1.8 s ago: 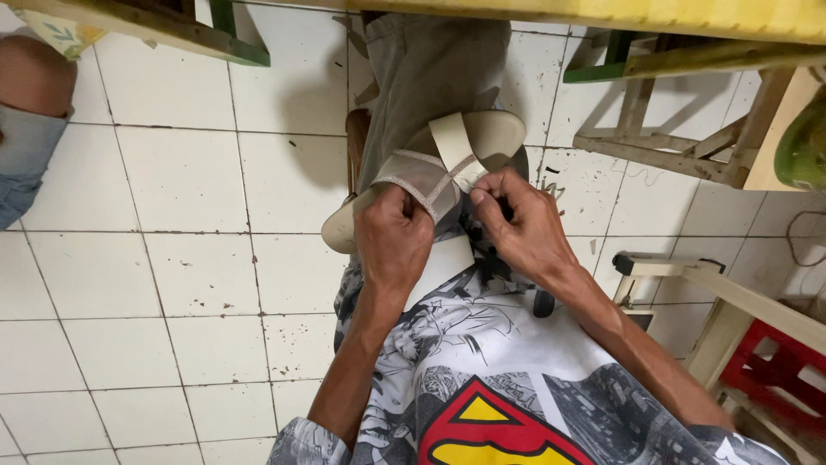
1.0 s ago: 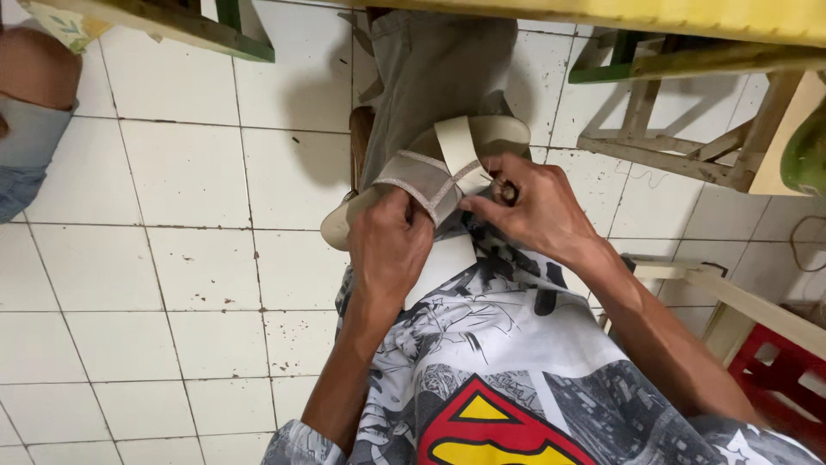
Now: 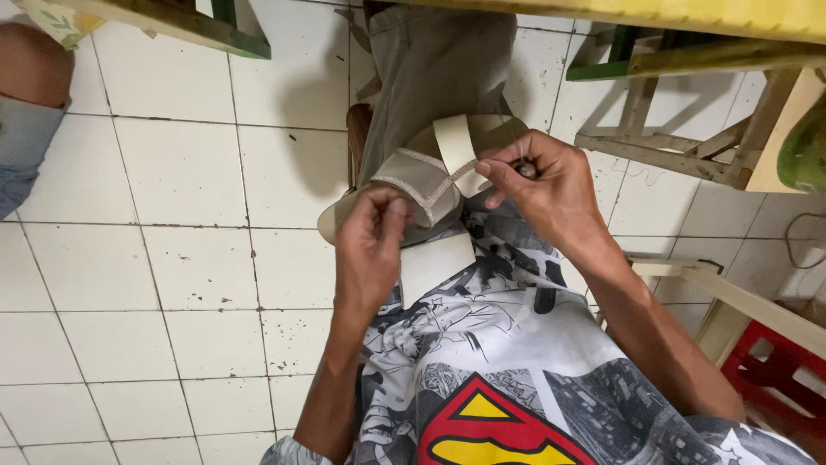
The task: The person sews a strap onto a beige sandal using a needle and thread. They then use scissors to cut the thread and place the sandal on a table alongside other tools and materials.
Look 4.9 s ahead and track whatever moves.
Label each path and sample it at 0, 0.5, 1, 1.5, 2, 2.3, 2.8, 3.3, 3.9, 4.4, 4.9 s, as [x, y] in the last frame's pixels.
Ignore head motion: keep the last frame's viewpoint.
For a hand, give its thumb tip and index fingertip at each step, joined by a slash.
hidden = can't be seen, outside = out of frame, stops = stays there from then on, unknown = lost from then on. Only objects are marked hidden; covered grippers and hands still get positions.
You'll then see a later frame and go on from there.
dark-handled stitching awl: [525, 169] [519, 168] [516, 172] [592, 247] [535, 215] [522, 219] [520, 218] [519, 216] [526, 216] [506, 205] [512, 205]
left hand: [397, 205]/[406, 203] [399, 204]/[402, 207] [402, 207]/[401, 209] [444, 187]/[444, 208] [431, 192]/[449, 174] [432, 191]/[448, 179] [438, 183]/[451, 183] [440, 180]/[445, 194] [437, 213]/[446, 220] [438, 206]/[440, 228] [410, 234]/[405, 216]
right hand: [482, 168]/[488, 163] [473, 161]/[479, 164] [471, 167]/[475, 166] [553, 259]/[570, 217] [505, 214]/[500, 174] [488, 207]/[474, 177] [489, 206]/[473, 180] [487, 204]/[471, 180] [497, 199]/[482, 188] [486, 192]/[470, 185] [485, 195]/[473, 183]

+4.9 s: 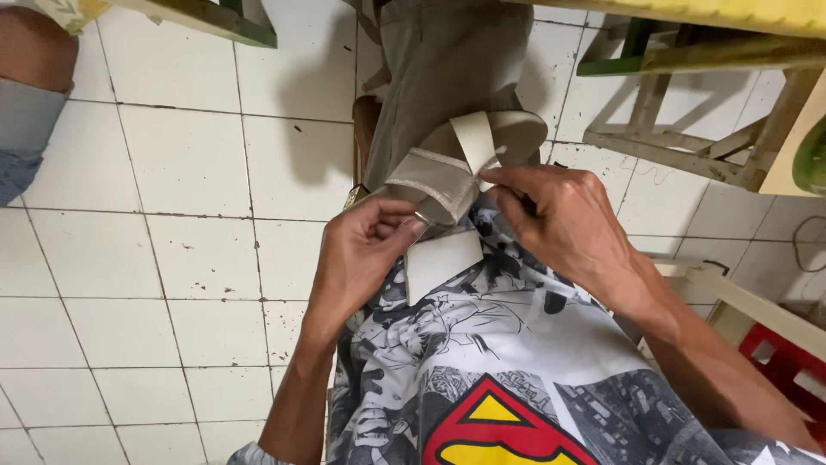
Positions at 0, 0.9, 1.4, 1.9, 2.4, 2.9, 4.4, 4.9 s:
dark-handled stitching awl: [525, 203] [523, 205] [527, 200] [532, 201] [536, 197] hidden [538, 172] [524, 193]
left hand: [419, 230]/[413, 210] [438, 218]/[440, 212] [407, 232]/[415, 226] [441, 204]/[451, 197] [458, 219]/[473, 197] [457, 214]/[464, 201] [431, 203]/[426, 220] [430, 205]/[428, 220]
right hand: [498, 192]/[485, 179] [498, 203]/[486, 185] [498, 196]/[494, 177] [505, 199]/[498, 182] [508, 193]/[497, 176] [501, 192]/[500, 203] [534, 172]/[527, 162] [501, 184]/[503, 180]

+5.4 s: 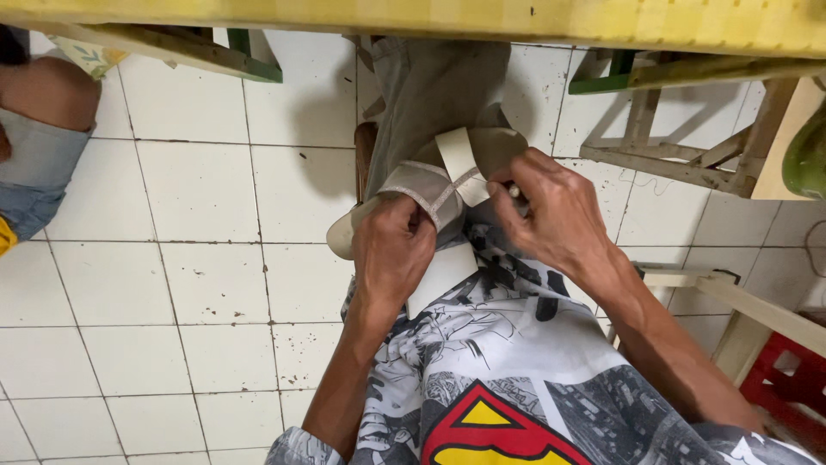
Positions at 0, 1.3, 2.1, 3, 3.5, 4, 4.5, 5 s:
beige sandal with white and mesh straps: [427, 190] [442, 166] [442, 173] [448, 178] [438, 178] [431, 176] stops
scissors with red and green handles: hidden hidden hidden outside outside [683, 223] [555, 200] [559, 194]
dark-handled stitching awl: [516, 195] [538, 194] hidden [703, 152] [712, 202] [719, 239] hidden hidden
left hand: [422, 217]/[420, 234] [434, 191]/[429, 206] [428, 199]/[438, 181] [479, 172]/[481, 167] [454, 150]/[454, 153] [439, 144]/[446, 145] [447, 147]/[452, 142] [450, 149]/[455, 145]
right hand: [494, 191]/[498, 188] [508, 187]/[512, 186] [484, 184]/[486, 179] [658, 129]/[668, 114] outside [662, 248]/[688, 199] [558, 235]/[599, 192] [566, 231]/[592, 180]

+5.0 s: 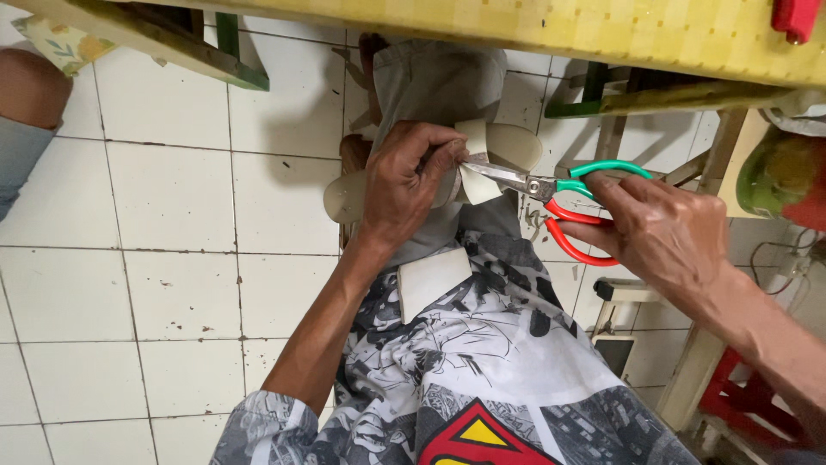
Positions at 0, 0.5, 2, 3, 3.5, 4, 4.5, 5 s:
beige sandal with white and mesh straps: [436, 173] [437, 171] [438, 173] [430, 179] [446, 168] [553, 153] [587, 160] [612, 101]
scissors with red and green handles: [555, 194] [559, 197] outside stops
dark-handled stitching awl: hidden hidden hidden hidden [560, 228] [645, 278] [778, 232] hidden
left hand: [457, 145]/[462, 143] [448, 144]/[452, 137] [420, 172]/[440, 169] [368, 266]/[377, 259] [346, 290]/[350, 283] [380, 310]/[394, 302] [536, 352]/[466, 173] [504, 241]/[501, 205]
right hand: [558, 231]/[581, 184] [572, 230]/[597, 194] [824, 69]/[820, 51] [522, 155]/[519, 171] [551, 178]/[535, 188] [668, 221]/[641, 228] [788, 155]/[747, 177] outside

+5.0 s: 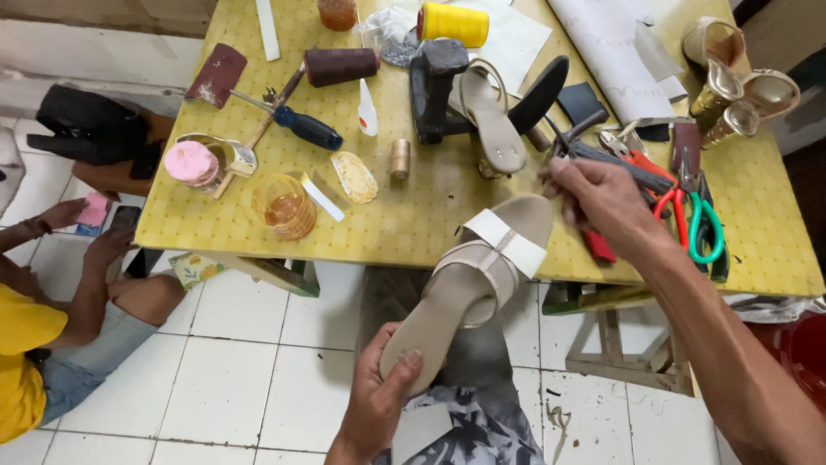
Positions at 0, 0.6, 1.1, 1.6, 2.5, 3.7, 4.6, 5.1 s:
beige sandal with white and mesh straps: [465, 287] [440, 241] [443, 236] [459, 223] [487, 169] [496, 176] hidden hidden
beige sandal with white and mesh straps: [488, 114] [474, 90] [527, 66] [630, 63] [641, 135] [616, 128] [560, 275] [532, 348]
left hand: [419, 352]/[426, 340] [403, 300]/[405, 275] [406, 288]/[408, 267] [429, 276]/[424, 267] [470, 237]/[466, 221] [478, 241]/[468, 219] unknown
right hand: [554, 163]/[537, 190] [488, 126]/[492, 143] [546, 125]/[539, 131] [638, 146]/[627, 154] [650, 213]/[633, 208] [629, 201]/[613, 197] unknown

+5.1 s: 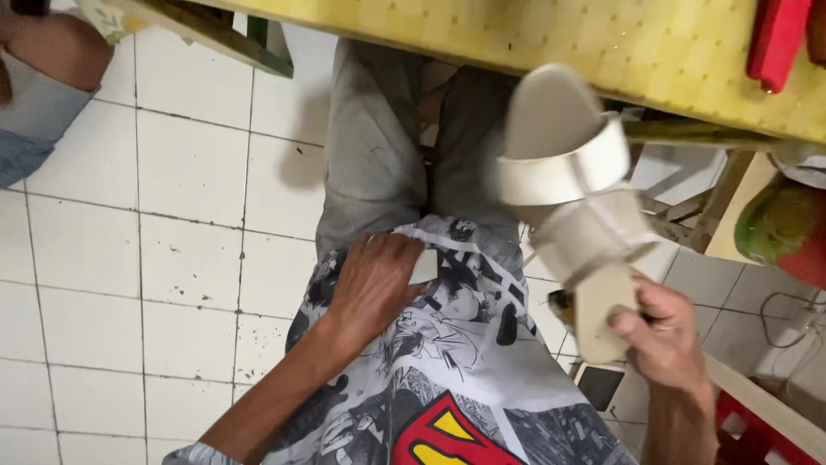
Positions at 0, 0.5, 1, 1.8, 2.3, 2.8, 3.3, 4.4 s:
beige sandal with white and mesh straps: [578, 217] [465, 197] [452, 199] [441, 190] [429, 195] [480, 203] [481, 208] [473, 197]
white leather piece: [421, 267] [364, 290] [428, 307] [449, 257] [398, 262] [455, 251] [449, 245] outside
left hand: [423, 290]/[411, 261] [398, 307]/[383, 248] [416, 289]/[423, 263] [430, 215]/[440, 202] [415, 214]/[421, 194] [467, 230]/[466, 208] [454, 242]/[452, 225] [463, 212]/[454, 190]
right hand: [617, 324]/[590, 294] [473, 280]/[468, 264] [457, 270]/[453, 255] [444, 269]/[446, 245] [588, 207]/[578, 169] [551, 173]/[547, 174] [550, 174]/[546, 172] [542, 159]/[537, 161]

